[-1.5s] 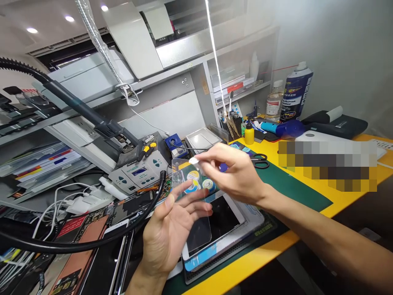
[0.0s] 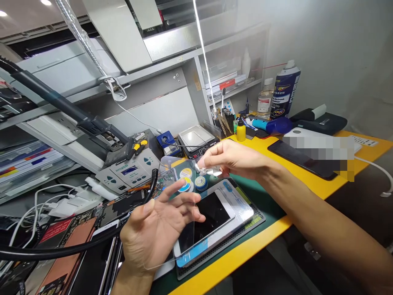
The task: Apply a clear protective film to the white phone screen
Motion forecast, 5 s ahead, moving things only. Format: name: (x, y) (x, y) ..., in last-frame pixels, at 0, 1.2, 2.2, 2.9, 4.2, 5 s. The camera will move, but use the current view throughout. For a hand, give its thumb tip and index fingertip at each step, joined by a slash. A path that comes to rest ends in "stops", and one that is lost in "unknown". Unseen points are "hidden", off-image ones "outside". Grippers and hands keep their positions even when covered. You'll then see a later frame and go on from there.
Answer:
clear screen protector film: (173, 213) (177, 203) (163, 195) (164, 194) (167, 192) (169, 197)
small white dust-removal sticker: (206, 170) (195, 167) (172, 203) (173, 202) (193, 245) (181, 201)
left hand: (150, 202)/(185, 184) (151, 203)/(181, 182) (145, 188)/(167, 177) (142, 189)/(165, 177) (147, 190)/(170, 177) (148, 190)/(171, 179)
right hand: (199, 167)/(201, 172) (189, 162)/(192, 170) (178, 207)/(179, 211) (183, 205)/(181, 208) (200, 242)/(200, 248) (188, 205)/(186, 210)

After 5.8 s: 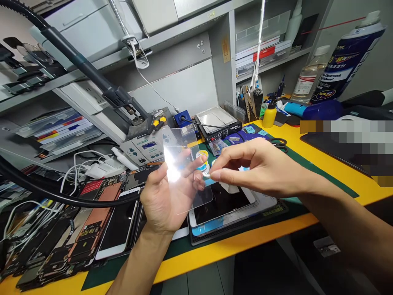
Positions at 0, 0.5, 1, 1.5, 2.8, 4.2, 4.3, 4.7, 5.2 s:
clear screen protector film: (187, 170) (188, 171) (192, 177) (203, 187) (204, 186) (211, 199) (211, 199) (216, 195) (216, 197)
small white dust-removal sticker: (207, 175) (199, 199) (211, 169) (197, 163) (213, 146) (197, 171) (196, 168) (211, 144) (205, 154)
left hand: (166, 162)/(187, 152) (169, 163)/(191, 154) (171, 171)/(196, 156) (186, 173)/(203, 156) (183, 171)/(209, 159) (198, 178)/(218, 170) (200, 178)/(219, 174) (205, 184)/(223, 165) (203, 184)/(219, 164)
right hand: (211, 178)/(212, 183) (209, 205)/(206, 209) (217, 172)/(220, 178) (207, 170)/(203, 171) (221, 146)/(218, 149) (211, 172)/(206, 172) (210, 172)/(204, 172) (220, 146)/(215, 148) (217, 155)/(212, 156)

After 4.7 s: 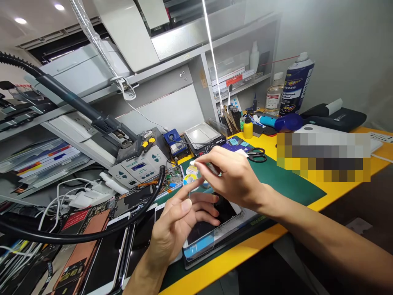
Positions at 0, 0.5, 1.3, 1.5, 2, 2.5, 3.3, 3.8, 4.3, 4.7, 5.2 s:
clear screen protector film: (200, 211) (200, 213) (196, 207) (188, 200) (177, 205) (182, 198) (151, 181) (149, 180) (143, 180) stops
small white dust-removal sticker: (193, 163) (186, 174) (204, 151) (190, 176) (204, 156) (192, 175) (252, 147) (209, 214) (228, 201) (194, 284) hidden
left hand: (189, 201)/(206, 181) (187, 202)/(202, 181) (180, 198)/(202, 177) (169, 192)/(192, 173) (161, 192)/(189, 172) (166, 186)/(187, 171) (131, 182)/(155, 166) (133, 181)/(152, 168) (128, 181)/(147, 171) (132, 179)/(149, 171) (133, 180)/(148, 170)
right hand: (200, 164)/(197, 166) (197, 174)/(193, 175) (210, 153)/(208, 156) (199, 177)/(198, 181) (210, 158)/(209, 161) (199, 175)/(198, 177) (247, 144)/(248, 147) (215, 217)/(214, 227) (222, 196)/(228, 201) (179, 271)/(189, 267) (201, 214)/(195, 211)

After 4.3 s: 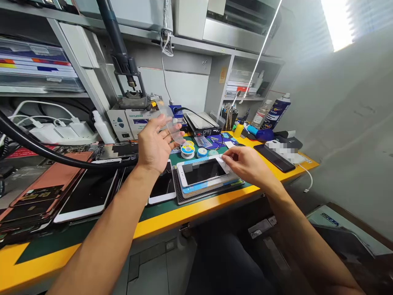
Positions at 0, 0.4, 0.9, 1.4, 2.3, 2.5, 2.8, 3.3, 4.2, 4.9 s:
clear screen protector film: (170, 123) (170, 124) (170, 124) (173, 124) (180, 133) (180, 131) (186, 128) (218, 142) (207, 157) (206, 163)
small white dust-removal sticker: (223, 163) (203, 194) hidden hidden (224, 207) (206, 175) (246, 185) hidden hidden hidden
left hand: (164, 116)/(171, 119) (165, 116)/(171, 120) (165, 117)/(171, 119) (169, 117)/(174, 118) (177, 121)/(177, 118) (177, 122)/(178, 118) (194, 142)/(180, 112) (208, 160)/(221, 124) (189, 191)/(185, 161) (193, 178)/(188, 153)
right hand: (222, 158)/(223, 164) (196, 184)/(196, 189) (201, 168)/(195, 166) (207, 156)/(206, 161) (214, 188)/(214, 192) (210, 184)/(207, 190) (241, 179)/(239, 183) (248, 133)/(240, 133) (230, 131)/(229, 132) (226, 143)/(225, 144)

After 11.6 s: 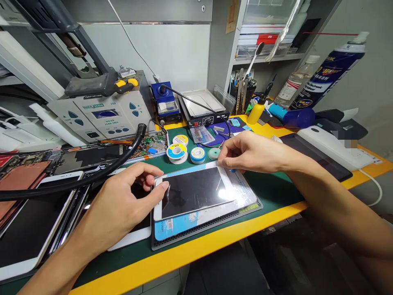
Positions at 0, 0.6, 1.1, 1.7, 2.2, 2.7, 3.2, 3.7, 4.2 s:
clear screen protector film: (194, 189) (194, 189) (194, 190) (201, 187) (206, 188) (201, 144) (205, 167) (212, 172) (211, 179)
white smartphone: (194, 191) (194, 191) (195, 193) (204, 192) (209, 192) (204, 146) (208, 169) (214, 174) (213, 181)
left hand: (168, 183)/(159, 179) (170, 200)/(162, 171) (174, 216)/(169, 173) (193, 207)/(165, 200) (216, 160)/(185, 185) (206, 158)/(199, 153) (218, 183)/(206, 168) (228, 191)/(214, 174) (225, 191)/(209, 177)
right hand: (225, 165)/(226, 169) (218, 155)/(221, 158) (225, 206)/(212, 170) (225, 171)/(227, 162) (229, 163)/(224, 155) (230, 129)/(219, 124) (226, 132)/(215, 124) (210, 157)/(208, 126) (214, 138)/(219, 140)

